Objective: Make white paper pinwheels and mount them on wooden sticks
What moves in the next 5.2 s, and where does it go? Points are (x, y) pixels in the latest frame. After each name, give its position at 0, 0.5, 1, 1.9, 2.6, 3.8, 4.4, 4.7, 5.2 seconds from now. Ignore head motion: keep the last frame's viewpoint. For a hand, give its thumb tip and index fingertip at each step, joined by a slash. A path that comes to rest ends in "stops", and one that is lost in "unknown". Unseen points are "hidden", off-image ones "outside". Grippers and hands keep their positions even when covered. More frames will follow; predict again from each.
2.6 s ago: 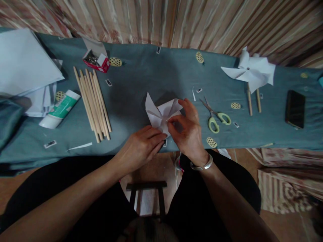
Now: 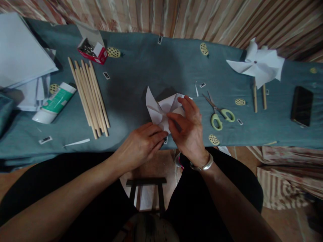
left hand: (164, 140)/(168, 137) (165, 140)/(168, 137) (152, 126)/(155, 126) (140, 113)/(150, 113) (151, 109)/(161, 109) (160, 108)/(164, 109) (170, 116)/(166, 112) (171, 118)/(167, 113) (165, 111)/(163, 108)
right hand: (172, 120)/(164, 116) (171, 121)/(163, 118) (166, 136)/(162, 117) (171, 125)/(162, 116) (173, 126)/(164, 117) (157, 138)/(162, 112) (159, 142)/(164, 110) (165, 142)/(166, 112) (199, 111)/(202, 97)

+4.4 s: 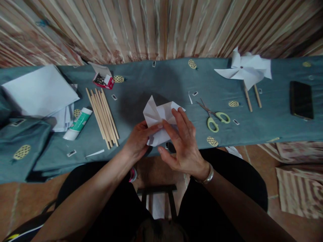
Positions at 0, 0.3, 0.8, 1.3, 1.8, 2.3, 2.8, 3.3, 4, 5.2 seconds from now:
white paper pinwheel: (162, 121) (162, 121) (161, 118) (167, 122) (166, 121) (165, 122) (165, 121) (156, 111) (133, 107) outside
left hand: (166, 125)/(164, 122) (167, 127)/(165, 123) (162, 122)/(161, 119) (166, 126)/(165, 122) (166, 126)/(164, 121) (167, 126)/(163, 122) (166, 125)/(162, 121) (157, 115)/(154, 111) (135, 110)/(134, 108) outside
right hand: (160, 148)/(161, 121) (165, 147)/(162, 123) (189, 119)/(192, 106) (170, 123)/(171, 124) (167, 124)/(171, 128) (167, 125)/(170, 127) (165, 125)/(168, 126) (173, 116)/(170, 118) (173, 104)/(175, 103) (100, 80)/(103, 83)

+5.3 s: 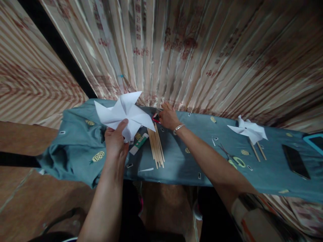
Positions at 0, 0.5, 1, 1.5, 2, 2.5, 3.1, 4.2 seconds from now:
white paper pinwheel: (126, 117) (127, 117) (128, 117) (134, 117) (182, 131) (191, 130) (191, 133) (202, 140)
small metal thumbtack: hidden hidden hidden (165, 119) (205, 142) (207, 143) (205, 153) (210, 147)
left hand: (128, 120)/(122, 118) (130, 120)/(124, 117) (131, 120)/(125, 116) (138, 119)/(132, 118) (185, 133)/(179, 129) (195, 132)/(188, 129) (194, 135)/(189, 132) (204, 144)/(201, 141)
right hand: (160, 118)/(159, 118) (158, 118)/(158, 116) (158, 116)/(158, 116) (169, 121)/(166, 121) (205, 149)/(201, 147) (209, 147)/(204, 145) (207, 152)/(202, 152) (214, 149)/(210, 148)

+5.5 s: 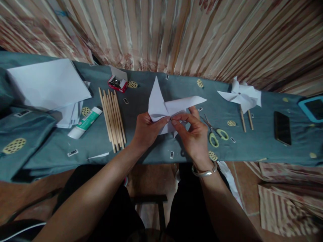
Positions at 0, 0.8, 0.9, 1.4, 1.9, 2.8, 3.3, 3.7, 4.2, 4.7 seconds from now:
white paper pinwheel: (168, 112) (168, 113) (169, 113) (169, 114) (170, 114) (171, 122) (170, 121) (170, 123) stops
small metal thumbtack: (171, 118) (171, 119) (171, 119) (172, 120) (172, 120) (173, 125) (171, 125) (172, 126) stops
left hand: (171, 119)/(170, 116) (171, 120)/(170, 119) (172, 121)/(171, 120) (175, 122)/(171, 120) (174, 121)/(172, 118) (176, 126)/(172, 123) (174, 127)/(169, 123) (174, 128)/(170, 126) stops
right hand: (174, 121)/(172, 121) (174, 122)/(173, 122) (174, 122)/(173, 122) (174, 121)/(172, 121) (174, 121)/(179, 110) (175, 124)/(185, 107) (172, 125)/(177, 112) (174, 126)/(179, 113) (174, 127)/(178, 114) (174, 128)/(175, 120)

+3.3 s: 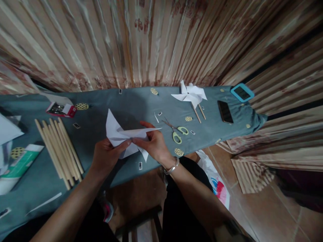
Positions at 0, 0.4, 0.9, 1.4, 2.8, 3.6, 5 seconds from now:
white paper pinwheel: (128, 136) (128, 139) (129, 140) (129, 140) (129, 139) (128, 142) (129, 144)
right hand: (130, 140)/(137, 125) (132, 141)/(138, 125) (133, 142)/(138, 127) (132, 143)/(135, 133) (130, 142)/(135, 129) (133, 144)/(133, 140) (130, 145)/(135, 133)

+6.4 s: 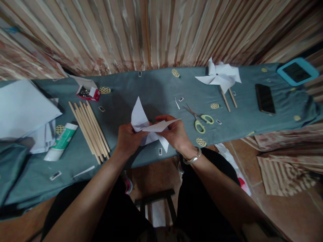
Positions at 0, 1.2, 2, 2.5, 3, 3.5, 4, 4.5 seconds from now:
white paper pinwheel: (150, 128) (149, 127) (149, 126) (146, 130) (147, 130) (150, 130) (152, 132) (153, 142)
wooden stick: hidden hidden hidden hidden (81, 126) (99, 132) (99, 125) (144, 127)
left hand: (150, 132)/(150, 127) (150, 129)/(150, 125) (151, 130)/(149, 125) (148, 133)/(147, 131) (117, 114)/(131, 118) (97, 120)/(93, 110) (100, 123)/(99, 111) (142, 134)/(144, 132)
right hand: (152, 129)/(154, 121) (152, 128)/(153, 119) (151, 127)/(153, 125) (147, 131)/(150, 127) (149, 130)/(152, 123) (152, 131)/(154, 123) (154, 133)/(155, 124) (160, 145)/(157, 133)

